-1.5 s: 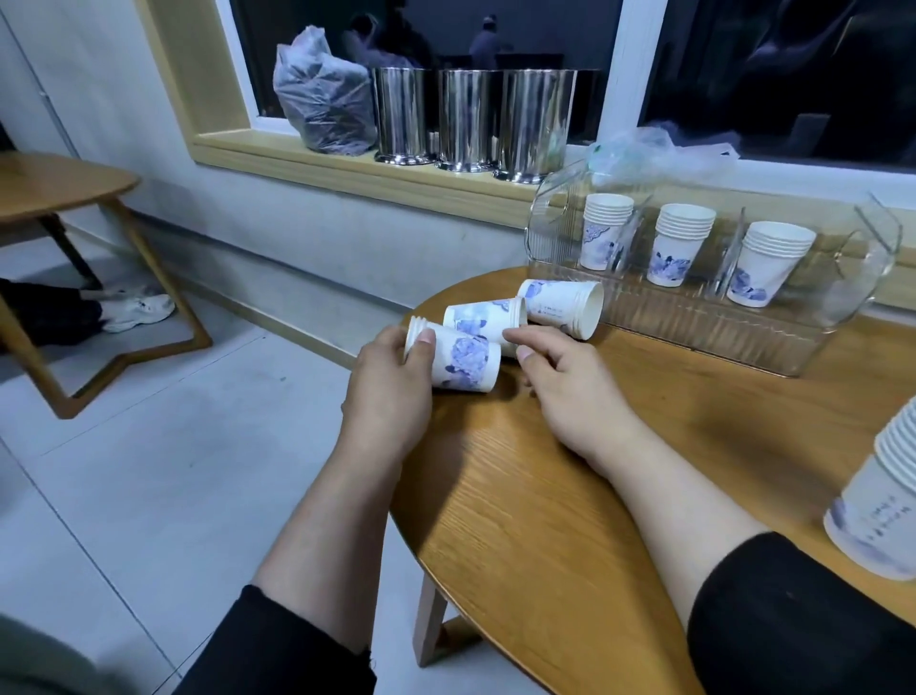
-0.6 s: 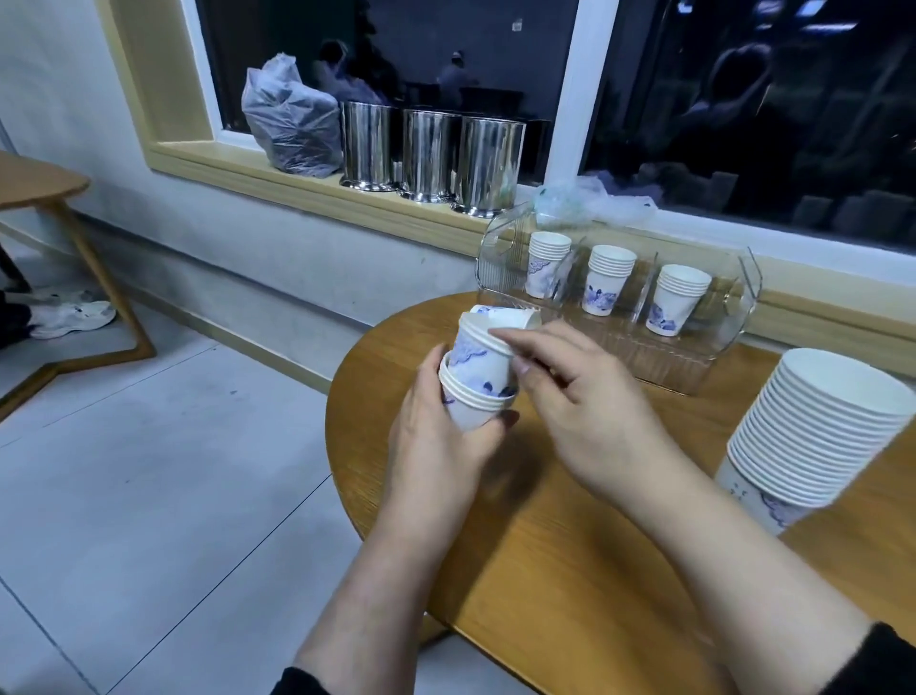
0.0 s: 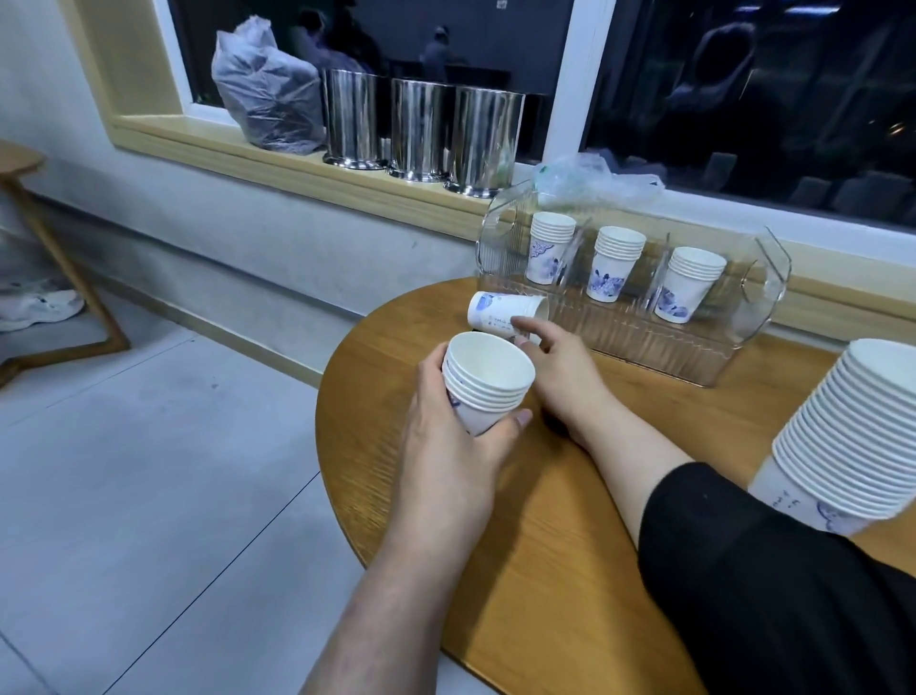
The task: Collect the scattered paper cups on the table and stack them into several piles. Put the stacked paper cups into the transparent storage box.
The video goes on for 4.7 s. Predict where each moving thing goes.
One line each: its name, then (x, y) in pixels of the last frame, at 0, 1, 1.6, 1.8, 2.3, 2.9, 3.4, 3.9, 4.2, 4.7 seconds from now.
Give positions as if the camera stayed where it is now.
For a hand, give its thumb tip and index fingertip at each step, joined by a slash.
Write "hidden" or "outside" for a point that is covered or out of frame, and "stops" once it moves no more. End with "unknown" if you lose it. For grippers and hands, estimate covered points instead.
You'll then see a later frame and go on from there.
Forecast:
small stack of blue-flowered paper cups: (482, 401) (543, 412) (616, 433) (682, 455) (870, 528) outside outside hidden hidden hidden
few nested blue-flowered paper cups: (507, 314) (583, 343) hidden hidden hidden hidden hidden hidden hidden hidden
tall stack of paper cups: (844, 441) (844, 441) (844, 441) (826, 454) outside outside outside outside outside (845, 415)
left hand: (529, 415)/(462, 343) (584, 444)/(537, 348) (669, 449)/(603, 373) (746, 481)/(672, 402) outside/(871, 505) outside unknown
right hand: (516, 338)/(510, 321) (621, 362)/(590, 312) (863, 486)/outside (765, 516)/(845, 430) outside outside outside outside outside (855, 545)/(878, 443)

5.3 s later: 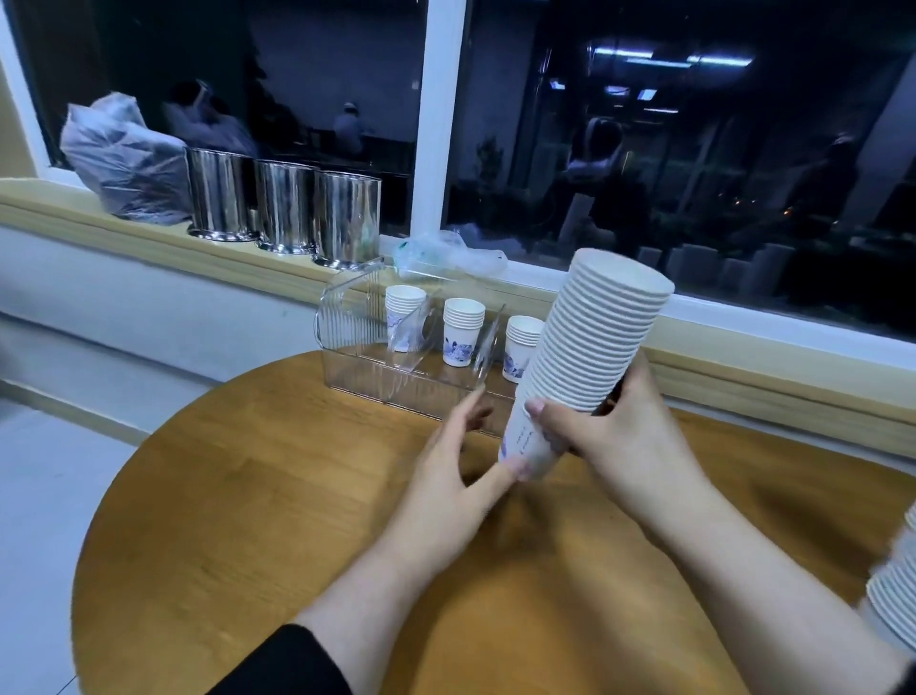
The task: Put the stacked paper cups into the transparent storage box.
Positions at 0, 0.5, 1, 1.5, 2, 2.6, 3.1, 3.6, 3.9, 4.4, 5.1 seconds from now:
tall stack of paper cups: (584, 358) (563, 229) (540, 278) (532, 288) stops
short stack of paper cups: (895, 595) (895, 595) (895, 595) (895, 595) (895, 595) (903, 602) (641, 441) (477, 241) (482, 258) (458, 300) (469, 299)
left hand: (521, 460)/(490, 387) (462, 367)/(463, 350) (464, 369)/(467, 362) (462, 369)/(464, 360) (582, 444)/(583, 426) outside/(837, 560) (658, 508)/(627, 421) (402, 343)/(389, 307) (409, 351)/(404, 314) (409, 351)/(405, 320) (892, 666)/(879, 589)
right hand: (528, 406)/(581, 346) (527, 244)/(576, 228) (514, 285)/(552, 289) (509, 278)/(555, 278) (665, 392)/(651, 382) outside (616, 485)/(674, 410) (446, 241)/(494, 220) (453, 252)/(497, 244) (455, 262)/(494, 247) outside

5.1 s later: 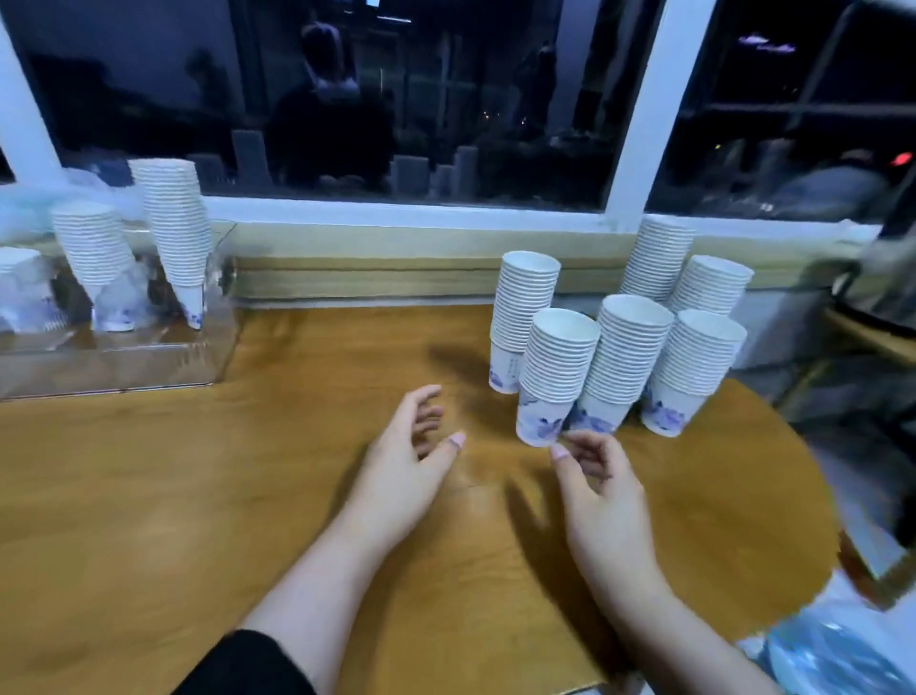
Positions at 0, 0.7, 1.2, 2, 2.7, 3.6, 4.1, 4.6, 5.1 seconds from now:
medium stack of paper cups: (554, 377) (556, 371) (526, 371) outside outside outside outside outside outside
medium stack of paper cups: (620, 367) (620, 367) (598, 383) (110, 336) outside outside stops
left hand: (457, 437)/(444, 391) (577, 428)/(537, 354) (553, 420)/(514, 362) outside outside outside outside outside outside
right hand: (552, 448)/(558, 438) (609, 427)/(657, 391) (564, 425)/(610, 370) (21, 410)/(90, 316) outside outside outside outside outside

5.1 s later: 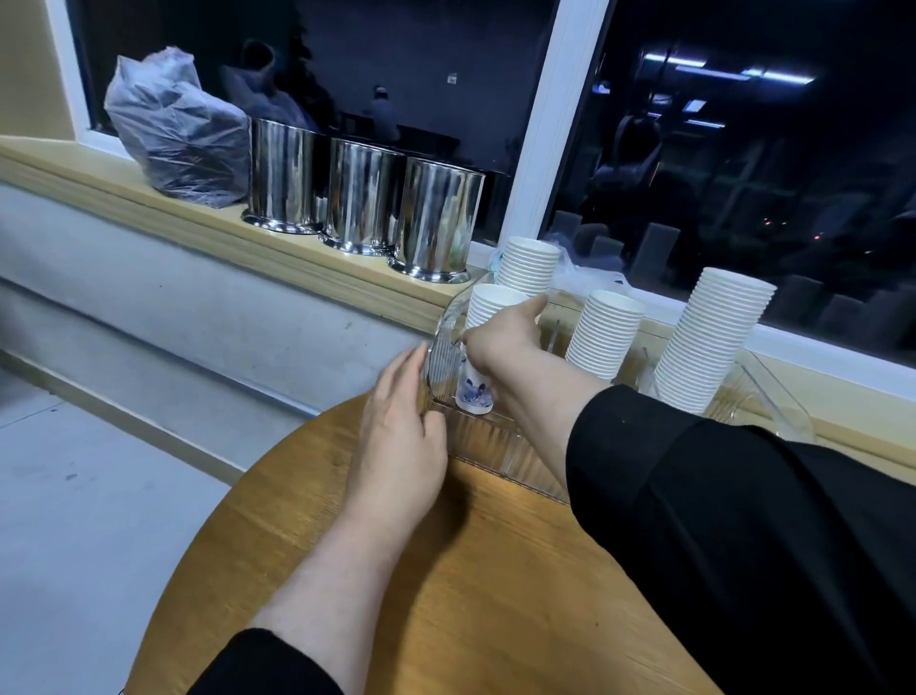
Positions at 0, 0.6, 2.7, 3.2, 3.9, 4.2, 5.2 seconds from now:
medium stack of paper cups: (487, 348) (506, 343) stops
medium stack of paper cups: outside outside (912, 505) (673, 198) (643, 275) stops
medium stack of paper cups: outside outside (657, 482) (578, 406) (542, 387) (584, 394) (595, 363)
left hand: (420, 412)/(421, 344) (687, 574)/(709, 526) (772, 621)/(643, 495) (631, 497)/(547, 400) (593, 467)/(521, 391) (594, 471)/(514, 364) (559, 461)/(549, 390)
right hand: (476, 337)/(535, 306) outside outside (641, 201)/(701, 184) (668, 292)/(652, 280) (565, 442)/(590, 362) (560, 361)/(618, 349)

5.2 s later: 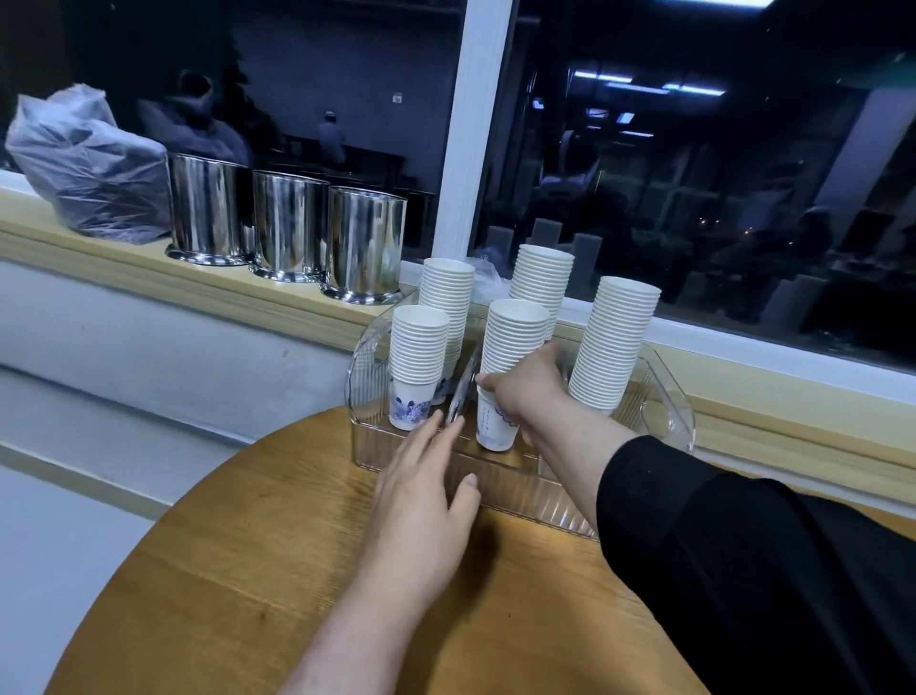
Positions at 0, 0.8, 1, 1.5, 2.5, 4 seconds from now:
medium stack of paper cups: (510, 373) (550, 365) stops
very tall stack of paper cups: hidden hidden outside outside outside (666, 320)
tall stack of paper cups: hidden hidden outside outside outside (470, 430)
left hand: (469, 469)/(457, 403) (555, 516)/(540, 459) (761, 661)/(747, 582) outside outside (516, 532)/(450, 450)
right hand: (476, 374)/(530, 358) (680, 490)/(670, 464) outside outside outside (594, 385)/(671, 346)

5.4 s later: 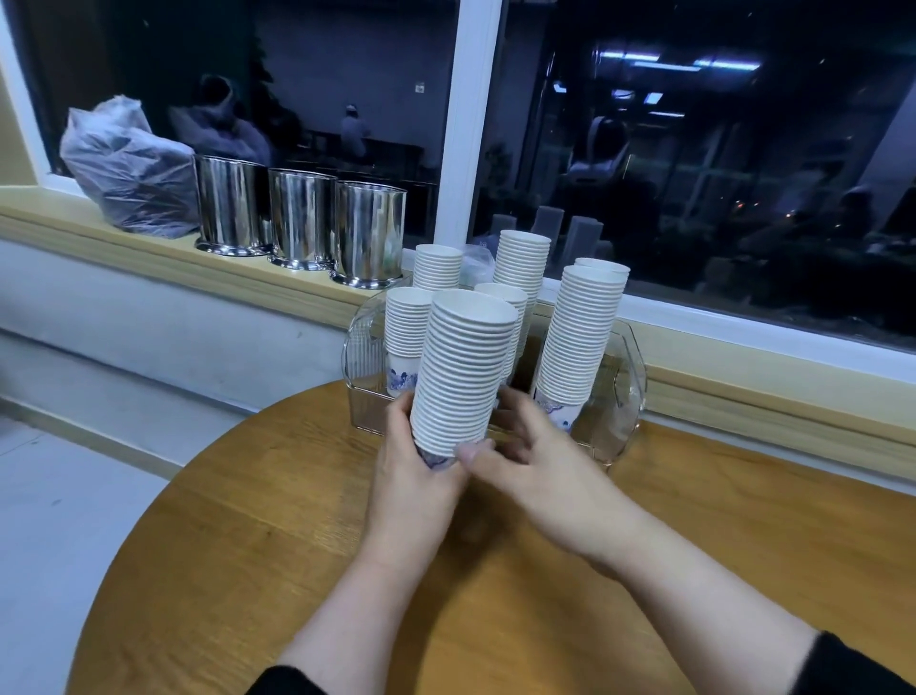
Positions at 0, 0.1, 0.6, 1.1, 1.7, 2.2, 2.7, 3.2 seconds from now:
tall stack of paper cups: (605, 275) (605, 275) (605, 275) (605, 275) (605, 275) (605, 275) (713, 299) outside
medium stack of paper cups: (405, 340) (405, 340) (405, 340) (405, 340) (405, 340) (405, 340) (465, 357) (692, 411)
medium stack of paper cups: (437, 269) (437, 269) (437, 269) (437, 269) (437, 269) (437, 269) (537, 309) (836, 367)
medium stack of paper cups: (521, 265) (521, 265) (521, 265) (521, 265) (521, 265) (521, 265) (588, 281) (853, 331)
medium stack of paper cups: (507, 298) (507, 298) (507, 298) hidden hidden hidden hidden (774, 395)
very tall stack of paper cups: (575, 351) (575, 351) (575, 351) (575, 351) (575, 351) (575, 351) (637, 372) outside
tall stack of paper cups: (459, 377) (475, 369) (536, 310) (487, 343) (489, 354) (486, 364) (532, 384) (774, 451)
transparent storage box: (494, 394) (494, 394) (494, 394) (494, 394) (494, 394) (494, 394) (505, 419) (686, 460)
left hand: (492, 448)/(430, 391) (498, 443)/(444, 387) (487, 416)/(451, 358) (473, 416)/(449, 353) (476, 415)/(456, 353) (376, 373)/(318, 347) (414, 394)/(392, 371) (641, 497)/(592, 417)
right hand: (451, 453)/(477, 387) (444, 460)/(481, 383) (492, 341)/(541, 304) (463, 368)/(511, 347) (488, 361)/(495, 358) (618, 411)/(660, 380) (670, 465)/(664, 446) outside

